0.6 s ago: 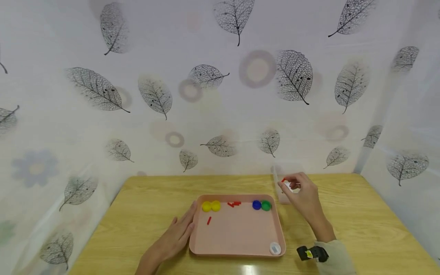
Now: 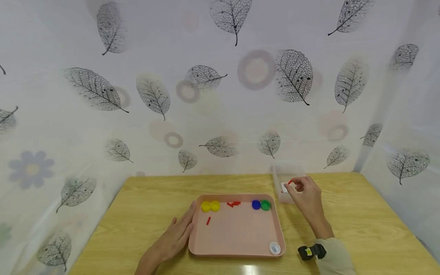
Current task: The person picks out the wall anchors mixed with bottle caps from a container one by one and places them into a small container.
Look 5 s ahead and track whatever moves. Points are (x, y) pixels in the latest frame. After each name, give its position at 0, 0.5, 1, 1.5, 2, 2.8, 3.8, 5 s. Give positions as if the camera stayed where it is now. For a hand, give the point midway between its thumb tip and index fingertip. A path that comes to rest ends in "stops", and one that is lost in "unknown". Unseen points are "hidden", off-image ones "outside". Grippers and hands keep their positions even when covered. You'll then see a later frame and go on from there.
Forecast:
red wall anchor: (208, 221) (208, 221) (208, 221) (208, 221) (208, 221) (208, 221) (209, 222) (224, 209)
right hand: (289, 185) (288, 187) (286, 187) (269, 190) (240, 206) (211, 219) (207, 226) (221, 213)

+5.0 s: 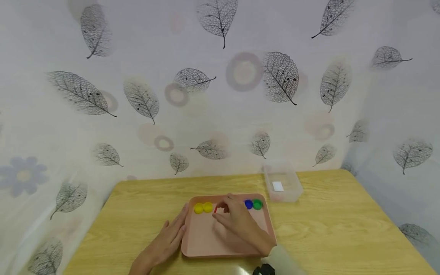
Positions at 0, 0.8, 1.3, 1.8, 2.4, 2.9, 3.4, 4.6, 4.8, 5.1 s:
red wall anchor: (216, 209) (241, 192) (262, 183) (278, 178) (279, 182) (276, 186) (272, 190) stops
right hand: (214, 213) (241, 195) (261, 185) (279, 180) (279, 184) (280, 184) (279, 184) (241, 196) (234, 201) (226, 206)

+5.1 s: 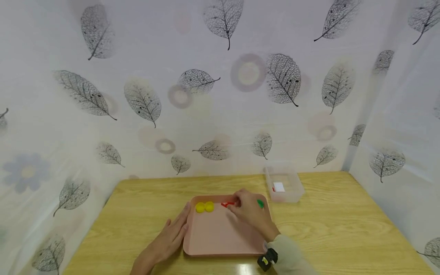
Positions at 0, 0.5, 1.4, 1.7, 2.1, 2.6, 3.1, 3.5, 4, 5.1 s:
red wall anchor: (224, 205) (224, 205) (221, 208) (222, 208) (228, 204) (241, 193) (262, 179) (279, 176) (291, 182) (279, 188)
right hand: (229, 205) (225, 207) (224, 211) (225, 211) (233, 207) (245, 198) (265, 184) (284, 181) (295, 185) (289, 181)

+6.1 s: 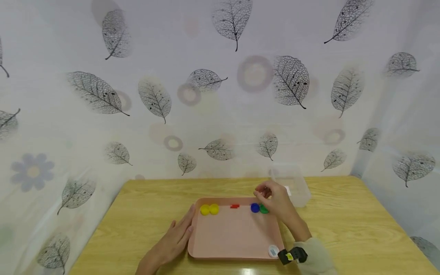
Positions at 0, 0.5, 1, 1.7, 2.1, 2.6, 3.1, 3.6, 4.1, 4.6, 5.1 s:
red wall anchor: (234, 207) (234, 207) (234, 207) (234, 208) (232, 211) (235, 207) (243, 205) (250, 197) (263, 184) (283, 176) (287, 180)
right hand: (255, 194) (237, 202) (232, 210) (234, 210) (235, 213) (238, 210) (247, 209) (253, 203) (268, 189) (285, 181) (290, 185)

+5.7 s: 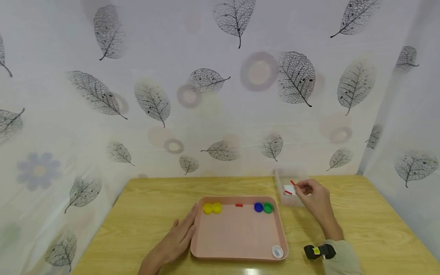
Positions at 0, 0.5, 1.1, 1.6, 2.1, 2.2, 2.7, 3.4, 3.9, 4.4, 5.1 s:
red wall anchor: (294, 183) (286, 194) stops
right hand: (296, 187) (296, 188) (287, 187) (255, 193) (240, 200) (240, 202) (240, 207) (238, 210) (238, 210) (239, 213) (242, 212)

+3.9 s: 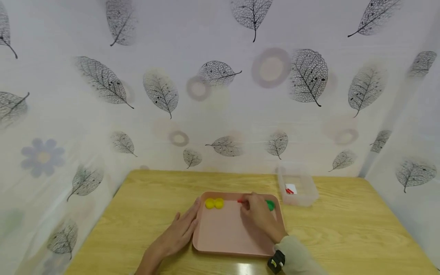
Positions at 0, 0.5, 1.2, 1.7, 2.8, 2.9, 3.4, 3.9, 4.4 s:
red wall anchor: (240, 201) (239, 207) (242, 204) (249, 199) (283, 188) (285, 188) (296, 184) stops
right hand: (241, 206) (242, 209) (246, 208) (254, 205) (288, 193) (291, 193) (302, 190) stops

